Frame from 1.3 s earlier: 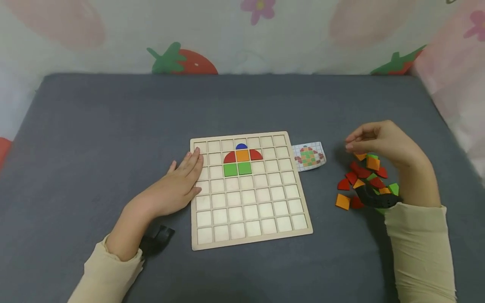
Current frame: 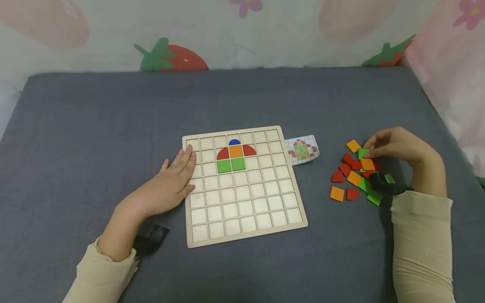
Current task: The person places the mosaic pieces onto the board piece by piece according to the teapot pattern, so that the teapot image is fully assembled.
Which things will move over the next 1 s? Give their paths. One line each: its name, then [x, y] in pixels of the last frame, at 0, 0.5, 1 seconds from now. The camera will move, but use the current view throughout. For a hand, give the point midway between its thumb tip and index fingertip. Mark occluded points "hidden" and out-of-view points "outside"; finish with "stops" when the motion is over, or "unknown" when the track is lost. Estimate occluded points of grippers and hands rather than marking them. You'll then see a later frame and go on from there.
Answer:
green square tile: [364, 153] [359, 137] hidden
right hand: [352, 152] [350, 137] unknown

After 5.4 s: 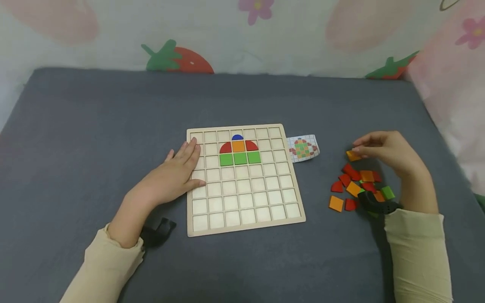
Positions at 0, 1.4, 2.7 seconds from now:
right hand: [342, 147] [335, 171] unknown

